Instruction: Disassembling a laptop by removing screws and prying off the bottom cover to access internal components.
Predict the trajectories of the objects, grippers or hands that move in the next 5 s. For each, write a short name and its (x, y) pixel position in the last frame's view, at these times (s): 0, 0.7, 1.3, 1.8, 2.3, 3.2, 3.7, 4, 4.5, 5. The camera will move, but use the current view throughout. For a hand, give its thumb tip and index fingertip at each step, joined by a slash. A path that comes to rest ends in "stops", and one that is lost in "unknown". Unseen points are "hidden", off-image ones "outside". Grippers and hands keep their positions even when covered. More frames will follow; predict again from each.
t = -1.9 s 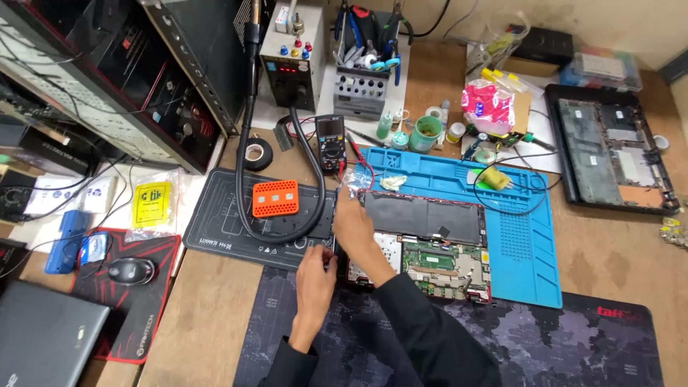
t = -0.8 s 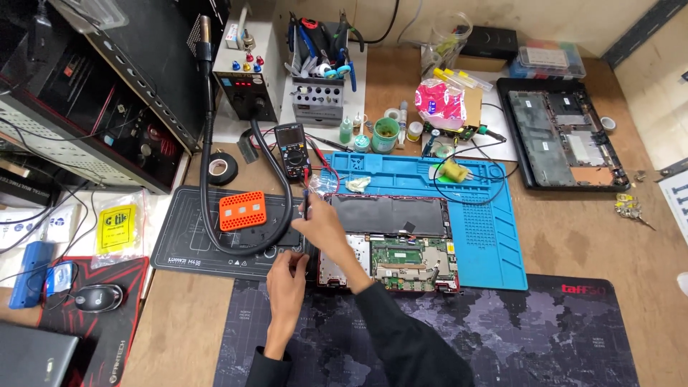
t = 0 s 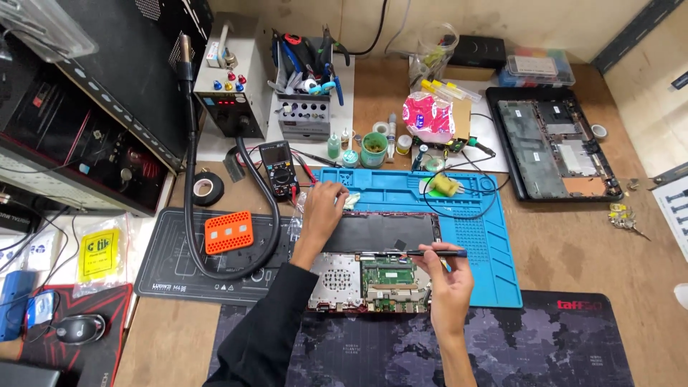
open red laptop with exposed battery and motherboard: (375, 259) (375, 259) (375, 259) (375, 259) (375, 259) (375, 259) (375, 259) (377, 265) (353, 260) (352, 260)
black-handled screwdriver with blue cap: (415, 253) (449, 261) (416, 285) (359, 293) (379, 279) (446, 268) (476, 262) (480, 268) stops
left hand: (346, 194)/(345, 198) (336, 176)/(340, 183) (332, 215)/(323, 226) (291, 263)/(291, 265) (336, 292)/(336, 289) (391, 272)/(390, 253) (324, 256)/(317, 249) (309, 251)/(321, 248) (283, 245)/(293, 244) (382, 305)/(380, 299)
right hand: (430, 253)/(431, 249) (463, 264)/(467, 261) (420, 271)/(417, 256) (357, 286)/(356, 269) (397, 271)/(401, 263) (421, 293)/(414, 283) (476, 280)/(487, 272) (444, 269)/(445, 268) (426, 265)/(424, 265) (413, 294)/(403, 280)

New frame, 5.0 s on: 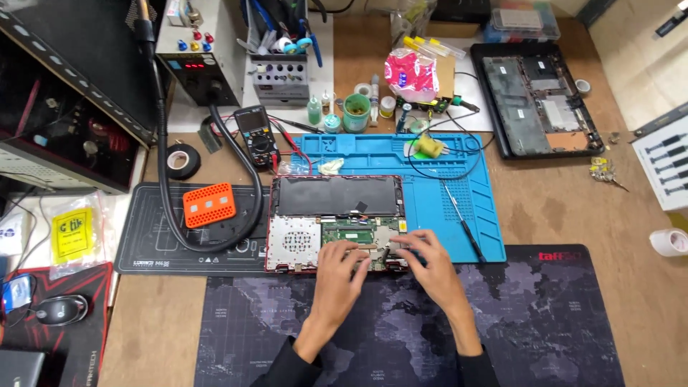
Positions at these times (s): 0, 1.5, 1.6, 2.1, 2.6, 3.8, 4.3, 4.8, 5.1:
left hand: (369, 262)/(367, 257) (372, 280)/(384, 264) (368, 277)/(382, 262) (366, 278)/(386, 264) (374, 281)/(386, 264) (386, 272)/(391, 253) (384, 271)/(392, 254) (385, 272)/(387, 254) (385, 272)/(382, 260)
right hand: (399, 250)/(389, 237) (392, 259)/(395, 262) (393, 261)/(396, 261) (394, 264)/(394, 263) (396, 256)/(396, 259) (400, 252)/(411, 237) (399, 251)/(410, 238) (401, 254)/(399, 253) (402, 260)/(401, 265)

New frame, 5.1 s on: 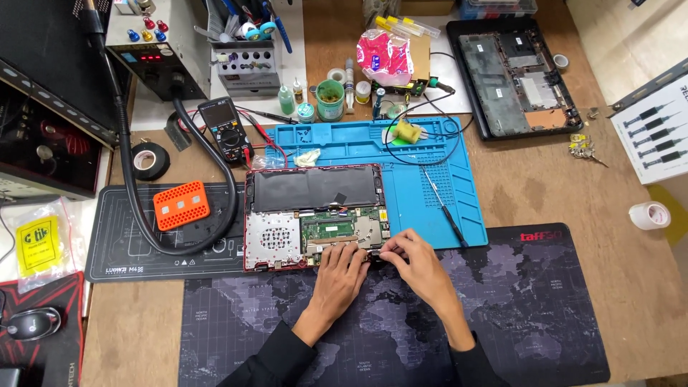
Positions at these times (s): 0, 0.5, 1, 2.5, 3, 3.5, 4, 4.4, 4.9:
open red laptop with exposed battery and motherboard: (316, 216) (316, 216) (316, 216) (316, 216) (316, 216) (316, 216) (317, 216) (318, 216) (294, 222)
left hand: (368, 263)/(364, 252) (367, 263)/(370, 244) (373, 255)/(371, 247) (369, 262)/(373, 244) (368, 266)/(369, 248) (368, 288)/(358, 274) (238, 260)/(245, 248) (263, 229)/(261, 225) (241, 267)/(232, 245)
right hand: (383, 250)/(383, 255) (382, 244)/(385, 252) (377, 246)/(377, 249) (395, 242)/(390, 238) (375, 252)/(375, 248) (385, 248)/(380, 240) (392, 233)/(394, 222) (393, 239)/(389, 227) (387, 252)/(389, 233)

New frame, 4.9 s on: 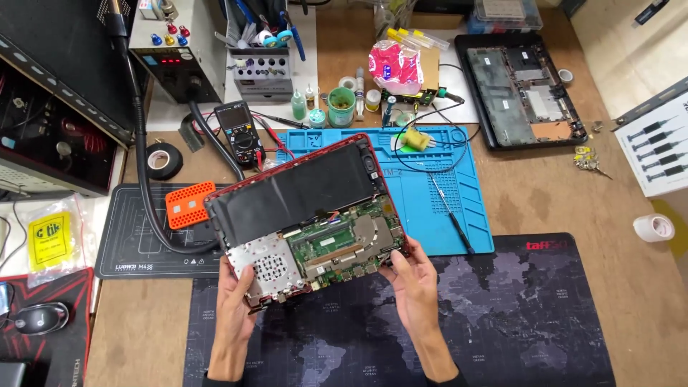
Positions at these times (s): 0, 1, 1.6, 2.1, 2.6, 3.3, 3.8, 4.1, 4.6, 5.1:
open red laptop with exposed battery and motherboard: (304, 224) (304, 223) (329, 217) stops
black-handled screwdriver with blue cap: (451, 215) (451, 215) (451, 215) (451, 215) (451, 215) (451, 215) (453, 222) (409, 240) (411, 243) (432, 245)
left hand: (250, 267)/(241, 246) (245, 251)/(240, 232) (274, 226)/(261, 224) (369, 266)/(356, 268) (376, 272)/(385, 259) (382, 271)/(382, 255) (359, 240)/(368, 235) (368, 237)/(371, 223) (363, 237)/(368, 237) (353, 233)/(358, 238)
right hand: (396, 256)/(397, 237) (391, 255)/(389, 239) (395, 255)/(399, 243) (398, 265)/(394, 254) (396, 273)/(393, 254) (451, 233)/(463, 225) (462, 233)/(465, 230) (421, 250)/(422, 244) (417, 249)/(419, 245) (452, 251)/(462, 246)

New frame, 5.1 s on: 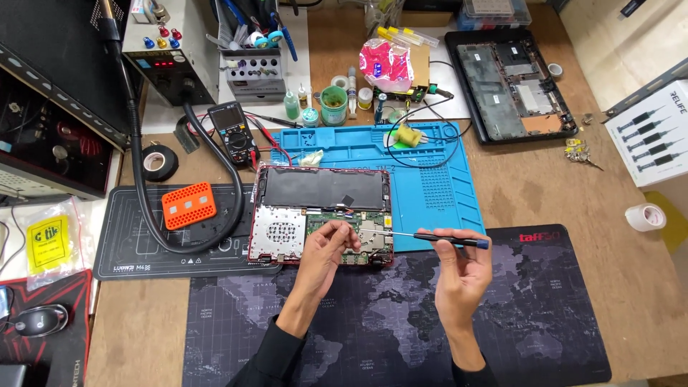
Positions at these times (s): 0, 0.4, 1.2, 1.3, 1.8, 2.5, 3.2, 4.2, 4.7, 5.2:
black-handled screwdriver with blue cap: (424, 236) (421, 236) (423, 216) (412, 209) (393, 200) (421, 190) (399, 228) (393, 227) (397, 233) (394, 228)
left hand: (347, 228)/(352, 233) (347, 228)/(352, 233) (310, 209)/(311, 205) (282, 206)/(277, 203) (263, 212)/(262, 208) (306, 226)/(306, 214) (360, 235)/(370, 227) (396, 242)/(390, 234) (397, 250)/(395, 235) (396, 238)/(397, 236)
right hand: (443, 242)/(452, 236) (438, 241)/(447, 236) (447, 217)/(451, 213) (432, 208)/(436, 206) (410, 196)/(415, 193) (431, 185)/(446, 174) (401, 234)/(410, 224) (387, 235)/(391, 229) (390, 238)/(405, 235) (402, 231)/(404, 226)

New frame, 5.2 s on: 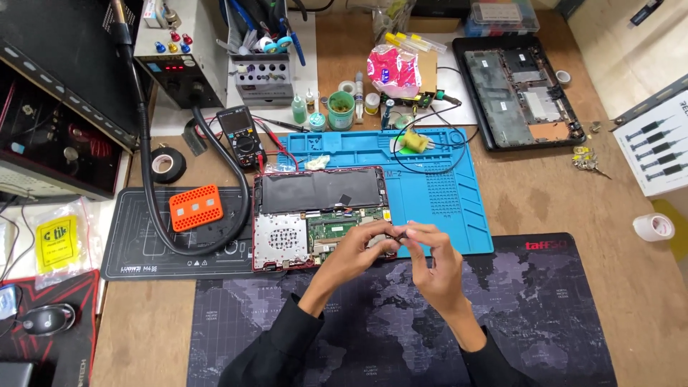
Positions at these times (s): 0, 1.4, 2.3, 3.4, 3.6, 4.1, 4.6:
black-handled screwdriver with blue cap: (399, 236) (385, 241) (390, 247) (391, 241) (393, 237) (397, 238) (407, 232)
left hand: (400, 246)/(401, 244) (368, 273)/(372, 255) (370, 254)/(371, 248) (359, 267)/(367, 255) (359, 267)/(368, 255) (362, 266)/(371, 253) (371, 261)/(376, 248)
right hand: (406, 240)/(408, 235) (375, 245)/(374, 244) (386, 252)/(383, 251) (383, 245)/(381, 246) (381, 242)/(378, 242) (385, 244)/(382, 245) (390, 244)/(394, 235)

